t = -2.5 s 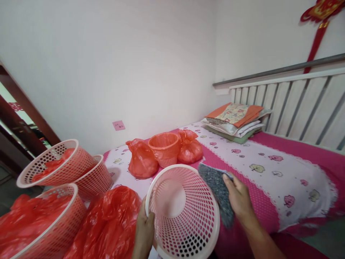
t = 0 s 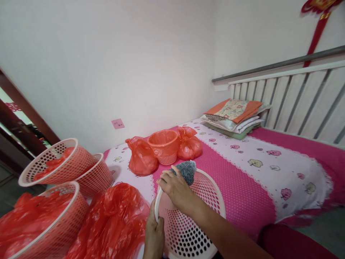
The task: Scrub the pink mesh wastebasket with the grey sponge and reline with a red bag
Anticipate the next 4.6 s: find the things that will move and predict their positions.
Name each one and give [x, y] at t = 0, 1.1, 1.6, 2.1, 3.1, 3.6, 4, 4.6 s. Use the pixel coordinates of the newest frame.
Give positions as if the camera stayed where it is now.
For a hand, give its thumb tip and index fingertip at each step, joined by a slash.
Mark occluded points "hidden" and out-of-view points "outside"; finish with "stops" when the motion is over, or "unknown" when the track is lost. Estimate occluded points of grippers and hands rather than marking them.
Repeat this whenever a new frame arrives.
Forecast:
pale pink mesh wastebasket: [190, 218] [185, 216] [185, 214] [182, 214] [184, 208] [180, 212] [179, 213] [175, 214]
grey sponge cloth: [184, 173] [190, 173] [195, 174] [199, 177] [196, 172] [193, 174] [192, 175] [205, 202]
left hand: [161, 216]/[160, 196] [159, 216]/[158, 196] [158, 213]/[156, 196] [155, 206]/[148, 192] [156, 194]/[161, 192] [160, 180]/[164, 179] [158, 183]/[162, 179] [154, 185]/[156, 180]
right hand: [162, 186]/[158, 187] [179, 176]/[173, 168] [188, 175]/[187, 167] [197, 178]/[196, 170] [195, 174]/[194, 168] [192, 176]/[191, 168] [190, 177]/[189, 171] [200, 191]/[202, 187]

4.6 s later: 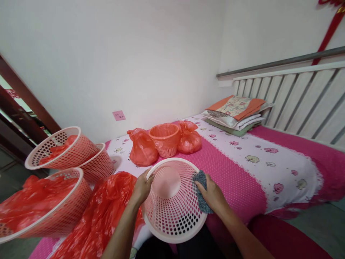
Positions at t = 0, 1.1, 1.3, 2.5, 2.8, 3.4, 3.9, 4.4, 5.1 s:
pale pink mesh wastebasket: [174, 199] [179, 199] [179, 197] [176, 194] [174, 193] [172, 191] [172, 191] [169, 189] [173, 188]
grey sponge cloth: [202, 191] [191, 165] [195, 167] [194, 169] [189, 165] [198, 183] [202, 186] [198, 190] [207, 192]
left hand: [155, 173]/[157, 170] [158, 172]/[160, 167] [158, 171]/[160, 168] [155, 172]/[153, 162] [153, 167]/[155, 164] [149, 168]/[152, 166] [150, 169]/[150, 164] [147, 168]/[149, 166] [148, 181]/[142, 172]
right hand: [198, 181]/[200, 178] [190, 168]/[191, 165] [193, 169]/[196, 169] [191, 168]/[193, 165] [188, 168]/[189, 164] [195, 176]/[197, 174] [198, 177]/[198, 176] [195, 179]/[196, 178] [201, 182]/[201, 181]

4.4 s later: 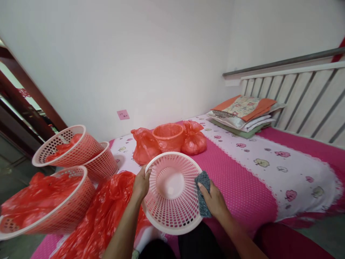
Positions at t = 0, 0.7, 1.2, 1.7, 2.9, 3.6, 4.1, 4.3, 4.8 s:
pale pink mesh wastebasket: [173, 192] [178, 191] [175, 190] [173, 189] [164, 194] [160, 197] stops
grey sponge cloth: [204, 194] [213, 196] [207, 194] [207, 202] [200, 216] [190, 242] [195, 243] [193, 243] [201, 249]
left hand: [151, 169]/[153, 166] [152, 182]/[145, 173] unknown
right hand: [201, 182]/[201, 181] [208, 186]/[207, 184] [204, 185]/[204, 183] [203, 192]/[202, 188] [201, 199]/[193, 196] [198, 233]/[192, 242] [196, 230]/[191, 237] [195, 229]/[193, 236] [206, 243]/[200, 243]

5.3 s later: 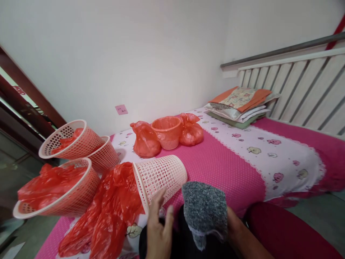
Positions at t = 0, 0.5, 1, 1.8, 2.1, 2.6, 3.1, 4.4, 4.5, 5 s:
pale pink mesh wastebasket: [160, 181] [160, 181] [160, 181] [160, 181] [160, 181] [160, 181] [160, 181] [180, 183] stops
grey sponge cloth: [205, 211] [192, 221] [199, 228] [200, 228] [201, 227] [204, 226] [202, 231] [241, 194] [232, 192] [166, 175]
left hand: [167, 204]/[161, 190] [177, 213]/[174, 202] [185, 222]/[181, 219] [187, 244]/[189, 230] [188, 240]/[192, 230] [198, 251]/[204, 242] [184, 229]/[181, 231] [165, 194]/[166, 189] [165, 195]/[166, 190] unknown
right hand: [206, 202]/[205, 209] [203, 194]/[198, 202] [208, 208]/[206, 201] [222, 235]/[213, 226] [219, 222]/[216, 223] [225, 220]/[225, 225] [208, 212]/[207, 215] [244, 190]/[243, 186] unknown

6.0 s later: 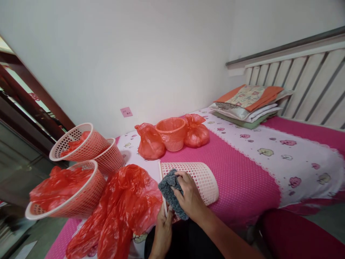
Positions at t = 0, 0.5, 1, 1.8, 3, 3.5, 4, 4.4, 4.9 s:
grey sponge cloth: [173, 192] [174, 195] [171, 189] [185, 178] [212, 176] [210, 173] [218, 180] [219, 181] [227, 193]
left hand: [173, 203]/[173, 191] [174, 207]/[173, 195] [177, 210]/[175, 199] [176, 212]/[177, 203] [178, 214]/[180, 206] [177, 211]/[179, 203] [180, 221]/[181, 215] [181, 210]/[172, 194] [174, 217]/[167, 206]
right hand: [176, 186]/[173, 183] [177, 191]/[173, 180] [173, 182]/[170, 177] [188, 170]/[186, 167] [212, 166]/[212, 165] [210, 164]/[211, 165] [217, 170]/[218, 172] [220, 172]/[223, 173] [228, 181]/[228, 182]

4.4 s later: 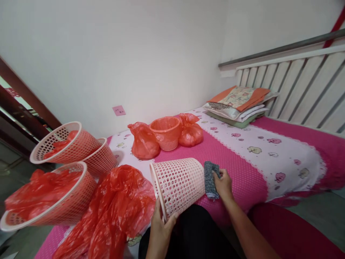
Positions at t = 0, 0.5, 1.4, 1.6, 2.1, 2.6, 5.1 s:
grey sponge cloth: [212, 179] [220, 191] [202, 217] [201, 214] [172, 202] [172, 199] [238, 199]
left hand: [175, 210]/[166, 195] [168, 219]/[161, 208] [196, 226]/[191, 211] [185, 229]/[182, 216] unknown
right hand: [213, 171]/[216, 172] [221, 180]/[221, 180] [207, 232]/[204, 210] [205, 219]/[198, 203] [178, 212]/[168, 197] [180, 205]/[169, 191] [238, 195]/[240, 191]

